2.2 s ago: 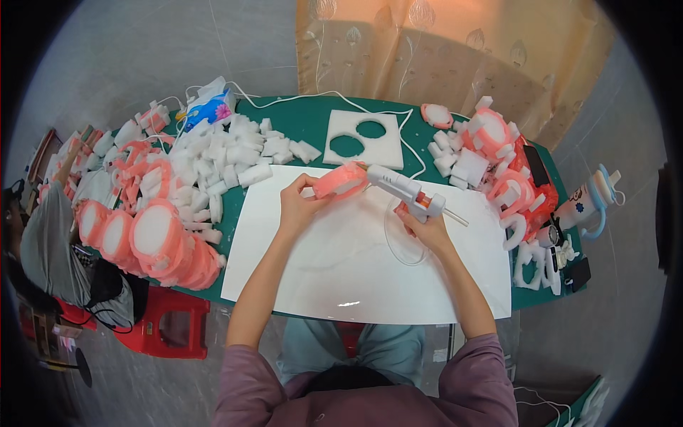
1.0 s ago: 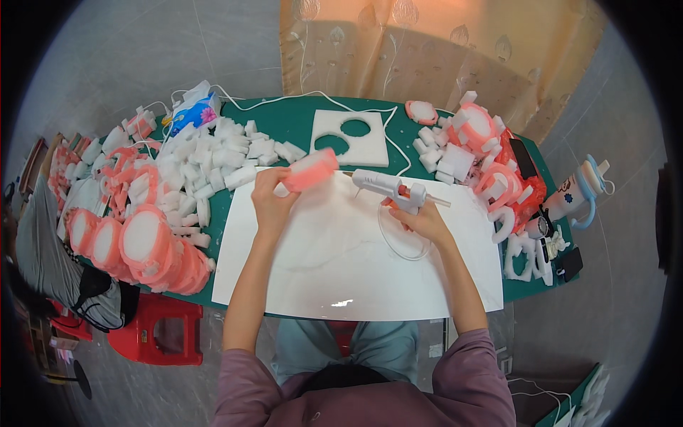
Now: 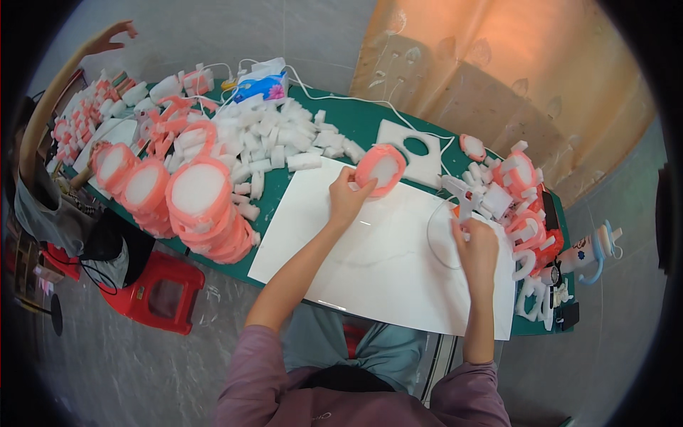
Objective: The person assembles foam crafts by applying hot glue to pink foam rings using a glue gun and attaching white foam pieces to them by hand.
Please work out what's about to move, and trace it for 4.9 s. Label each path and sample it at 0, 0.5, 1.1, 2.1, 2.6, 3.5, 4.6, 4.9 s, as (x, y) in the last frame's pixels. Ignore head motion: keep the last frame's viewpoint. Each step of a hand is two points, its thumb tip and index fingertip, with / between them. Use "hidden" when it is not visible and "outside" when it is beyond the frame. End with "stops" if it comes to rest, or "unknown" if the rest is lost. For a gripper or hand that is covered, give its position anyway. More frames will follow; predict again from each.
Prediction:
small white foam piece: hidden (253, 182) (268, 161) (345, 162) (408, 155) (400, 165) (385, 170) (385, 170)
right hand: (451, 229)/(462, 228) (259, 201)/(249, 184) (272, 161)/(280, 158) (354, 168)/(353, 158) (411, 170)/(414, 152) (413, 181)/(407, 158) (395, 182)/(385, 167) (396, 180)/(387, 164)

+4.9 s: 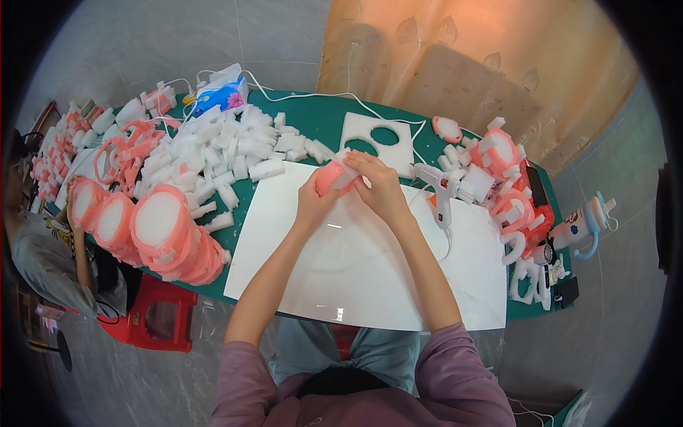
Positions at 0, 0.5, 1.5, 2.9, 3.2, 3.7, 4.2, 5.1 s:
left hand: (335, 192)/(335, 171) (333, 178)/(334, 168) stops

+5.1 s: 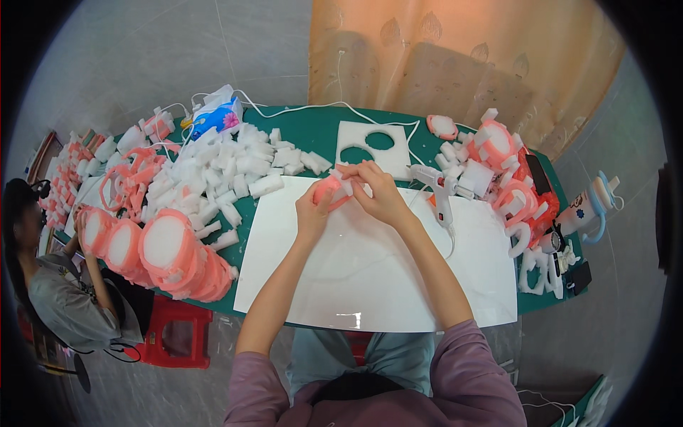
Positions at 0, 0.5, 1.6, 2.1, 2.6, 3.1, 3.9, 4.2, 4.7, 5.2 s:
small white foam piece: (343, 185) (345, 185) (345, 187) (346, 185) (347, 186) (343, 183) (341, 180) (339, 179) (342, 178) (330, 176)
left hand: (329, 187)/(331, 184) (330, 188)/(331, 184) (328, 188)/(330, 185) (329, 189)/(329, 184) (343, 202)/(336, 174) (327, 206)/(334, 171) (332, 204)/(331, 167) (327, 204)/(328, 167) (328, 204)/(331, 167) (320, 203)/(319, 164)
right hand: (356, 184)/(342, 172) (358, 183)/(348, 175) (356, 184)/(348, 177) (360, 185)/(348, 178) (360, 187)/(346, 160) (373, 175)/(365, 152) (350, 203)/(350, 200) (410, 167)/(408, 165) (594, 222)/(592, 215) (519, 381)/(514, 383)

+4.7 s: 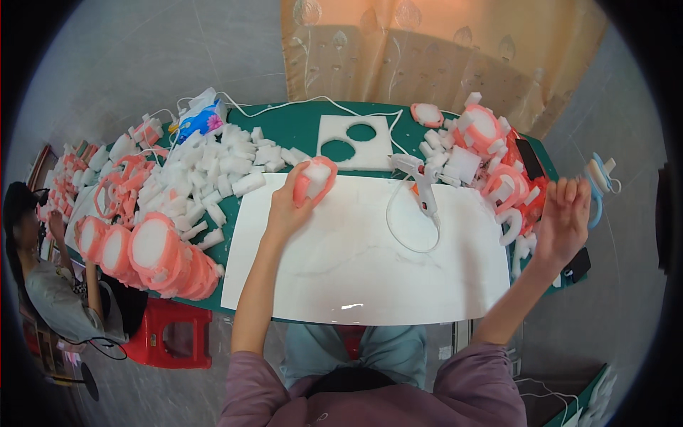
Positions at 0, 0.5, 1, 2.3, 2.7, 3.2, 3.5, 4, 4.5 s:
small white foam piece: (317, 172) (304, 171) (304, 169) (331, 184) stops
left hand: (305, 199)/(305, 162) (297, 198)/(293, 160) (294, 199)/(289, 162) (310, 203)/(320, 174) (311, 204)/(322, 177) (312, 206)/(322, 176) (312, 205)/(320, 173) (315, 201)/(318, 173) (317, 204)/(323, 178)
right hand: (583, 204)/(581, 196) (519, 370)/(514, 372) (460, 394)/(464, 392) (337, 181)/(335, 169) (336, 177)/(339, 174) (327, 192)/(321, 176) (328, 185)/(325, 170) (330, 175)/(333, 168) (335, 181)/(339, 175)

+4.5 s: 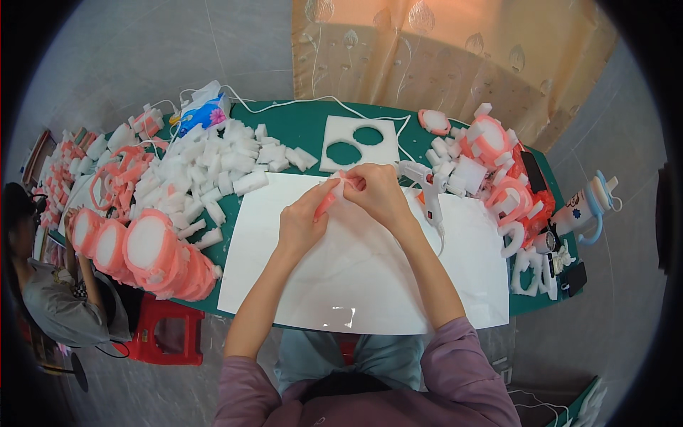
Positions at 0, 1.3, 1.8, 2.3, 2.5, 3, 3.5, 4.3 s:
right hand: (345, 185)/(349, 179) (348, 191)/(350, 190) (356, 182)/(355, 183) (365, 177)/(355, 175) (365, 174)/(356, 170) (353, 186)/(345, 181) (373, 177)/(369, 173) (494, 188)/(492, 189)

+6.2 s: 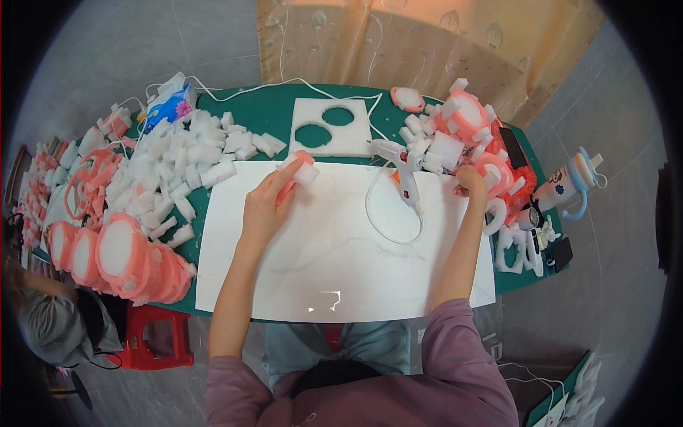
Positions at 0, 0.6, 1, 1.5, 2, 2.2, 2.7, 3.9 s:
left hand: (292, 189)/(294, 163) (290, 187)/(294, 162) (296, 188)/(284, 153) (296, 188)/(287, 154) (293, 186)/(296, 159) (294, 185)/(297, 159) (292, 186)/(292, 155) (289, 188)/(290, 161)
right hand: (457, 177)/(449, 173) (323, 168)/(316, 148) (301, 181)/(297, 155) (302, 185)/(300, 162) (301, 185)/(305, 172) (301, 186)/(307, 176) (299, 184)/(299, 163) (293, 185)/(292, 165)

